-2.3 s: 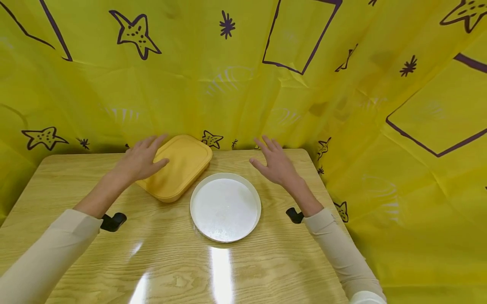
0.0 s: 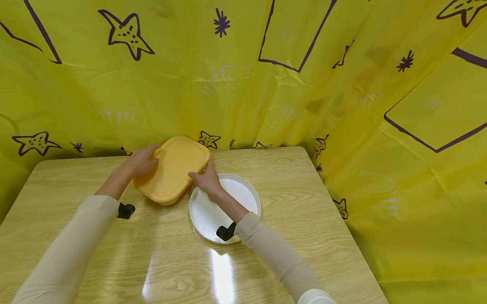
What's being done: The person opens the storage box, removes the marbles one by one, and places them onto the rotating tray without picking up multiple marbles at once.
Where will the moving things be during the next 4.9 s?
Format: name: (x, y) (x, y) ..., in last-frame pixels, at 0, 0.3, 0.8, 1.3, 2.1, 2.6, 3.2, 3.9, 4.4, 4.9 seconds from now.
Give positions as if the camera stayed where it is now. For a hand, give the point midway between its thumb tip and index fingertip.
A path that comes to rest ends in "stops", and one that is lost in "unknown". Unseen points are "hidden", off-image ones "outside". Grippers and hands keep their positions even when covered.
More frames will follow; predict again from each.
yellow storage box: (171, 174) (171, 174) (168, 175) (164, 177) (158, 179) (154, 182) (147, 189) (140, 201) (135, 212) (132, 223)
yellow box lid: (171, 168) (171, 168) (168, 170) (164, 171) (158, 173) (154, 177) (147, 184) (140, 197) (134, 210) (132, 221)
left hand: (162, 152) (161, 152) (158, 155) (151, 159) (142, 163) (138, 168) (129, 176) (118, 193) (108, 207) (102, 219)
right hand: (202, 165) (201, 167) (195, 169) (189, 169) (186, 171) (183, 172) (179, 178) (174, 188) (170, 198) (169, 208)

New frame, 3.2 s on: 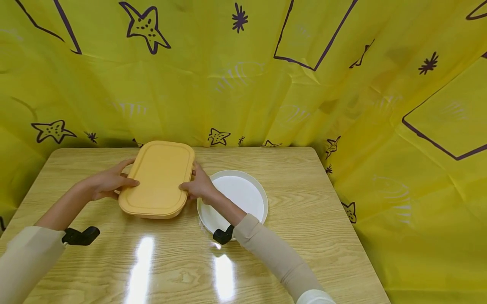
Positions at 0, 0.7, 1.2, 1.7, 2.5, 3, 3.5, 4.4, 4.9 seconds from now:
yellow storage box: (157, 182) (151, 194) (145, 204) (142, 215) (142, 229) stops
yellow box lid: (157, 177) (151, 190) (145, 202) (142, 212) (142, 227) (141, 230) stops
left hand: (141, 169) (130, 185) (120, 198) (114, 209) (114, 223) (113, 226) stops
right hand: (189, 173) (184, 183) (180, 192) (179, 202) (179, 216) (178, 218) (176, 219) (175, 219) (175, 235)

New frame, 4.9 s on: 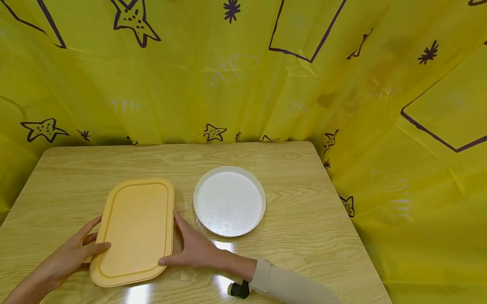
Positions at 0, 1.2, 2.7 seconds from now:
left hand: (106, 230) (144, 254) (144, 271)
right hand: (170, 233) (169, 244) (166, 246)

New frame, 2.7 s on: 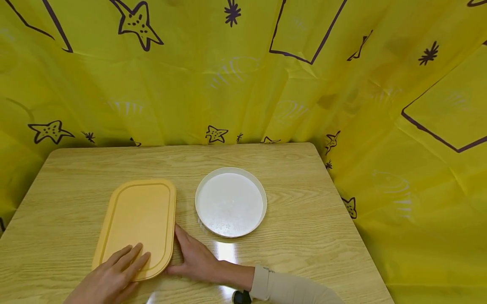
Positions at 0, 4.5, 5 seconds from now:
yellow box lid: (136, 230) hidden (65, 239)

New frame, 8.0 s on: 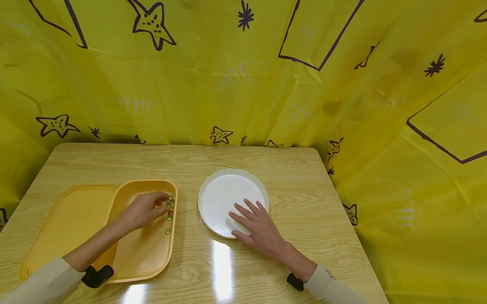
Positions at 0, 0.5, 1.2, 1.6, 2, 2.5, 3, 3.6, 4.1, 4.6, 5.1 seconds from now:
yellow-green glass marble: hidden hidden hidden hidden hidden hidden (172, 199) (184, 184) (204, 183) (218, 179) (224, 179)
left hand: (172, 204) (172, 208) (175, 211) (176, 211) (176, 210) (176, 211) (176, 200) (187, 187) (207, 184) (222, 182) (228, 182)
right hand: (234, 223) (245, 226) (246, 232) stops

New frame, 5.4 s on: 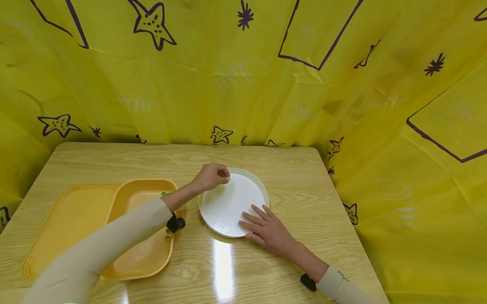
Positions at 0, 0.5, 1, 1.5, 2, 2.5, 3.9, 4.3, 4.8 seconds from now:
left hand: (231, 180) (237, 178) (239, 178) (237, 181) (236, 183) (237, 183) (217, 179) (188, 185) (170, 193)

